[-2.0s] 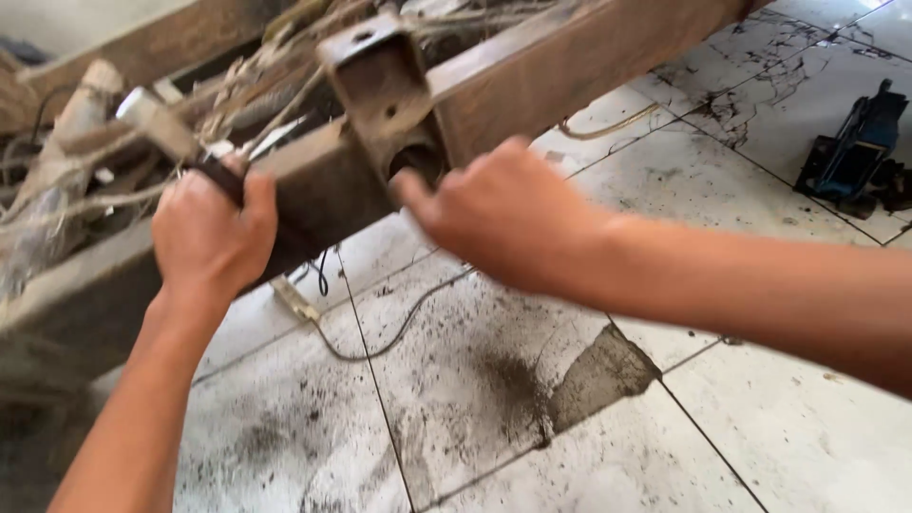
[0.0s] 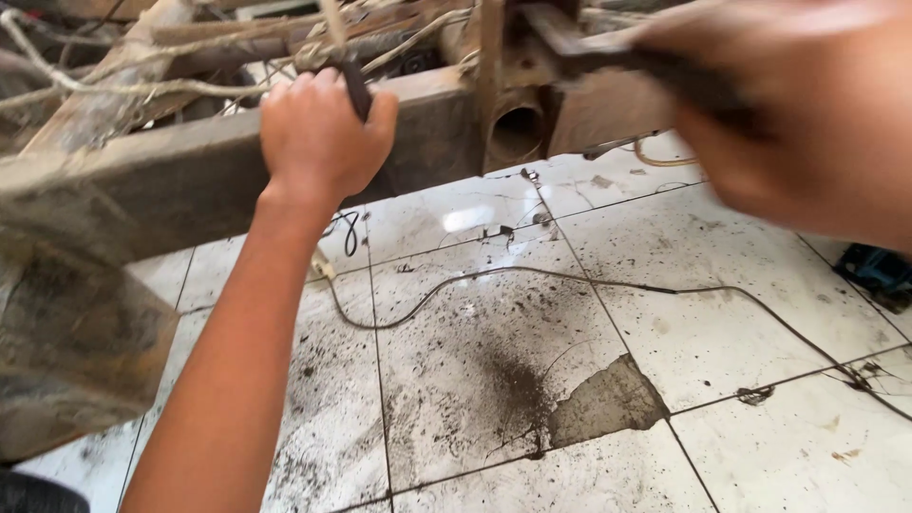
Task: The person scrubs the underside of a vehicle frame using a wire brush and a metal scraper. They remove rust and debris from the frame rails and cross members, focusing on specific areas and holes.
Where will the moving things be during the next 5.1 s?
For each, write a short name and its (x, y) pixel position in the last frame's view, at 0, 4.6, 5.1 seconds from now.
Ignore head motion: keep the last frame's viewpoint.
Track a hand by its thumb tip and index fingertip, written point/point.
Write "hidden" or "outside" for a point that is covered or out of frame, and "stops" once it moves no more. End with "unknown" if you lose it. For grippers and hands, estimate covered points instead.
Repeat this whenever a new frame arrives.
metal scraper with dark handle: (346, 60) (328, 50) (337, 30)
left hand: (384, 91)/(350, 111) (364, 82)/(333, 95) (369, 70)/(334, 82)

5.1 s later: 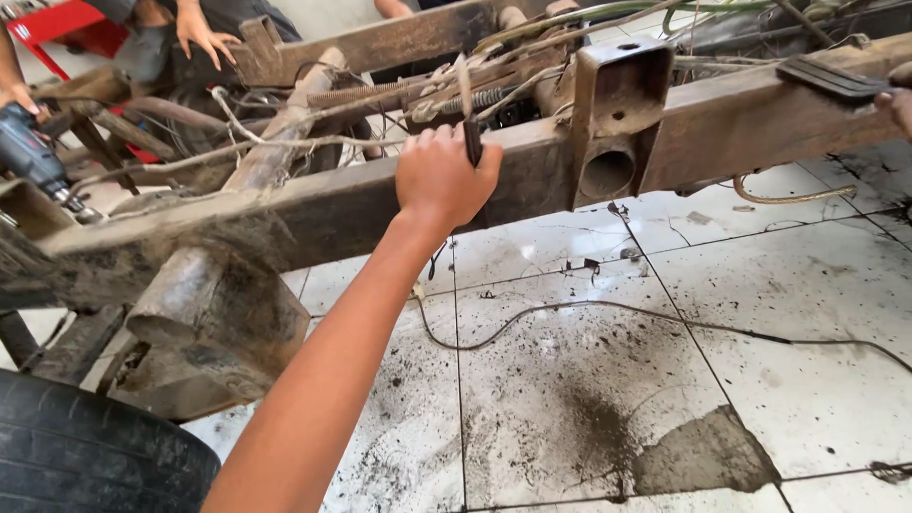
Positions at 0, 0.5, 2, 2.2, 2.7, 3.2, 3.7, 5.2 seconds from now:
black wire brush: hidden hidden (702, 183) (685, 194) (702, 220) (681, 209) (663, 205) (688, 173)
metal scraper with dark handle: (469, 120) (497, 122) (499, 144) (494, 144) (479, 148) (465, 148) (479, 148) (530, 147)
left hand: (489, 145)/(464, 154) (518, 141)/(486, 152) (518, 160)/(497, 185) (516, 158)/(497, 182) (504, 163)/(493, 177) (490, 164)/(476, 185) (500, 164)/(481, 192) (546, 157)/(520, 173)

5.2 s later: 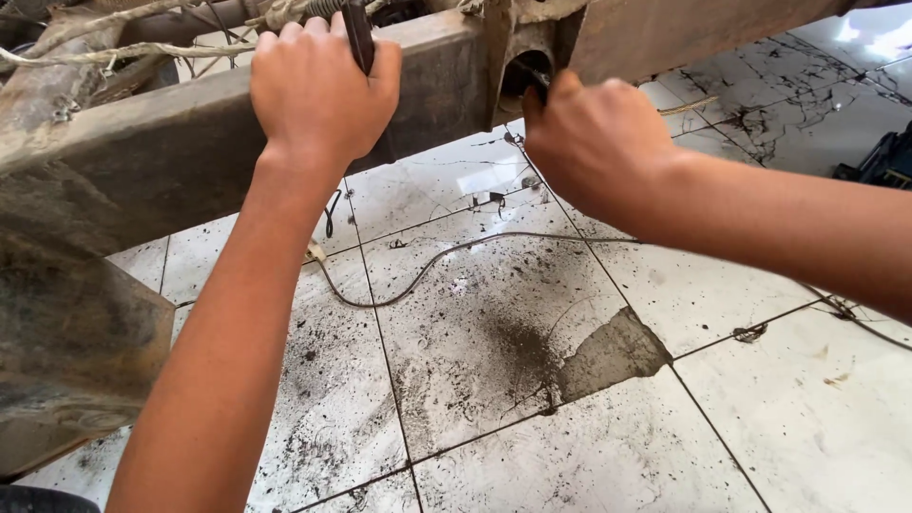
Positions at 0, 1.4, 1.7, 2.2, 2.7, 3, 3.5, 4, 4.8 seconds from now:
black wire brush: (534, 78) (548, 65) (544, 71) (521, 75) (519, 73) (587, 88) (561, 107) (524, 80) (603, 46)
metal scraper with dark handle: (355, 21) (342, 45) (338, 33) (305, 19) (307, 15) (310, 20) (313, 20) (300, 5) (271, 16)
left hand: (377, 38)/(343, 60) (360, 23)/(332, 45) (363, 26)/(330, 52) (332, 42)/(301, 85) (329, 42)/(305, 91) (330, 45)/(305, 88) (330, 45)/(305, 83) (327, 39)/(299, 81) (307, 51)/(281, 100)
right hand: (568, 134)/(584, 127) (588, 84)/(578, 63) (565, 121)/(568, 125) (515, 95)/(508, 112) (554, 100)/(538, 97) (654, 101)/(616, 79) (670, 99)/(653, 128) (600, 101)/(599, 119) (660, 85)/(638, 36)

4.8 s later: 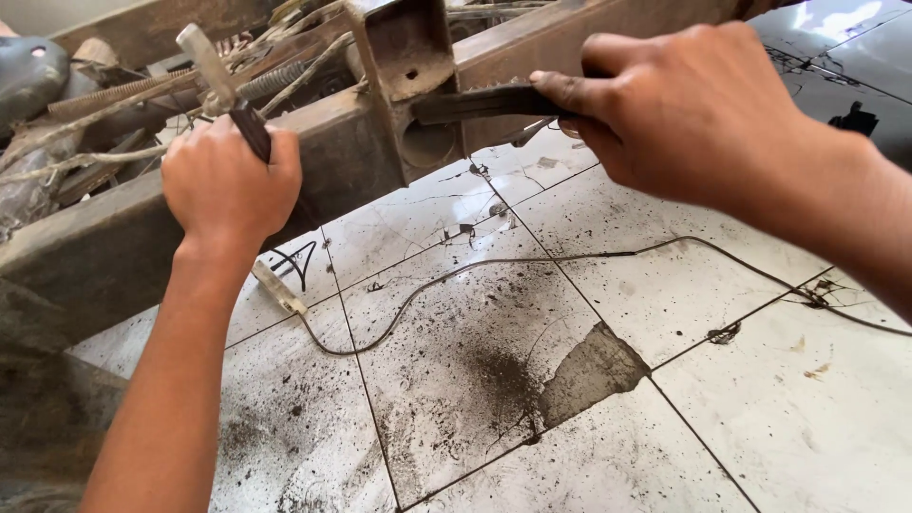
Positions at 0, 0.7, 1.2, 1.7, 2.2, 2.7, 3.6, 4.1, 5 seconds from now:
black wire brush: (513, 100) (442, 186) (432, 194) (445, 232) (437, 178) (439, 199) (432, 190) (434, 216) (458, 146)
metal scraper with dark handle: (239, 105) (230, 107) (220, 107) (245, 140) (240, 104) (242, 112) (243, 105) (243, 95) (220, 101)
left hand: (274, 128)/(257, 171) (261, 130)/(250, 171) (259, 129)/(253, 151) (268, 137)/(250, 145) (261, 131)/(257, 160) (264, 130)/(253, 158) (261, 126)/(254, 162) (270, 124)/(253, 158) (251, 120)/(239, 158)
right hand: (566, 128)/(545, 86) (457, 248)/(453, 207) (439, 249)/(449, 208) (452, 264)/(464, 228) (448, 241)/(454, 203) (448, 251)/(455, 214) (434, 240)/(442, 205) (443, 269)/(444, 241) (472, 186)/(473, 149)

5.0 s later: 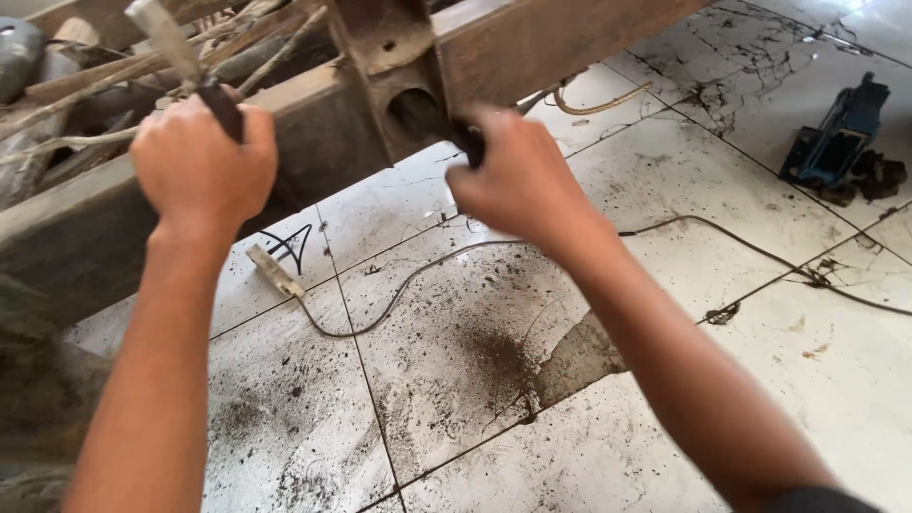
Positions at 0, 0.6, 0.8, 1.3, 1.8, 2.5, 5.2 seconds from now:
black wire brush: (449, 128) (440, 95) (400, 99) (423, 99) (454, 167) (452, 121) hidden
metal scraper with dark handle: (207, 86) (228, 69) (224, 61) (236, 64) (232, 59) (235, 63) (201, 47)
left hand: (239, 105)/(228, 144) (256, 92)/(229, 110) (255, 91)/(233, 117) (264, 82)/(241, 104) (259, 77)/(232, 100) (260, 78)/(235, 102) (240, 72)/(212, 88)
right hand: (464, 169)/(463, 132) (474, 96)/(465, 89) (433, 116)/(441, 116) (466, 98)/(427, 90) (473, 215)/(472, 219) (441, 171)/(455, 146) unknown

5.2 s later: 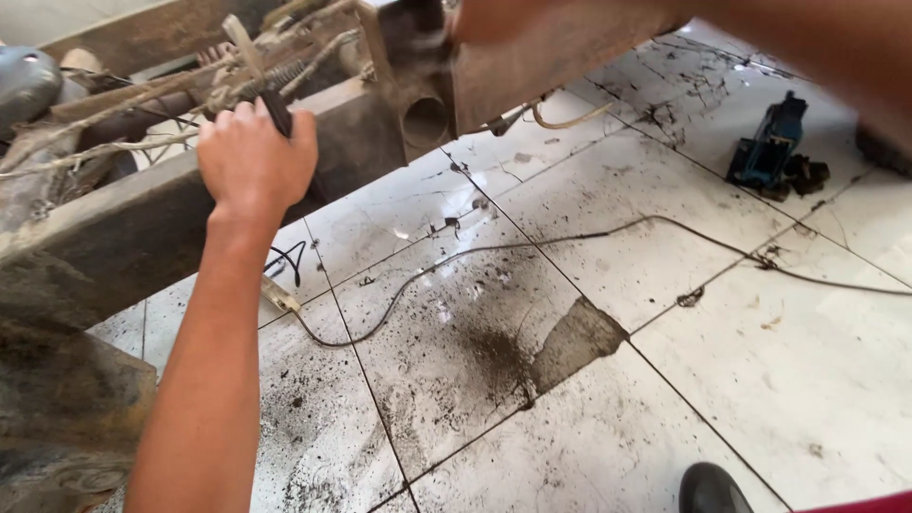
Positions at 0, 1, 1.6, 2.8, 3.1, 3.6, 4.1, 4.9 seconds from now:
black wire brush: hidden (437, 81) (433, 102) (442, 67) (434, 76) (478, 88) (530, 114) (536, 147)
left hand: (304, 114)/(271, 128) (308, 116)/(274, 135) (309, 115)/(274, 131) (303, 112)/(267, 124) (301, 111)/(264, 124) (300, 107)/(267, 124) (303, 121)/(280, 149) (293, 115)/(272, 138)

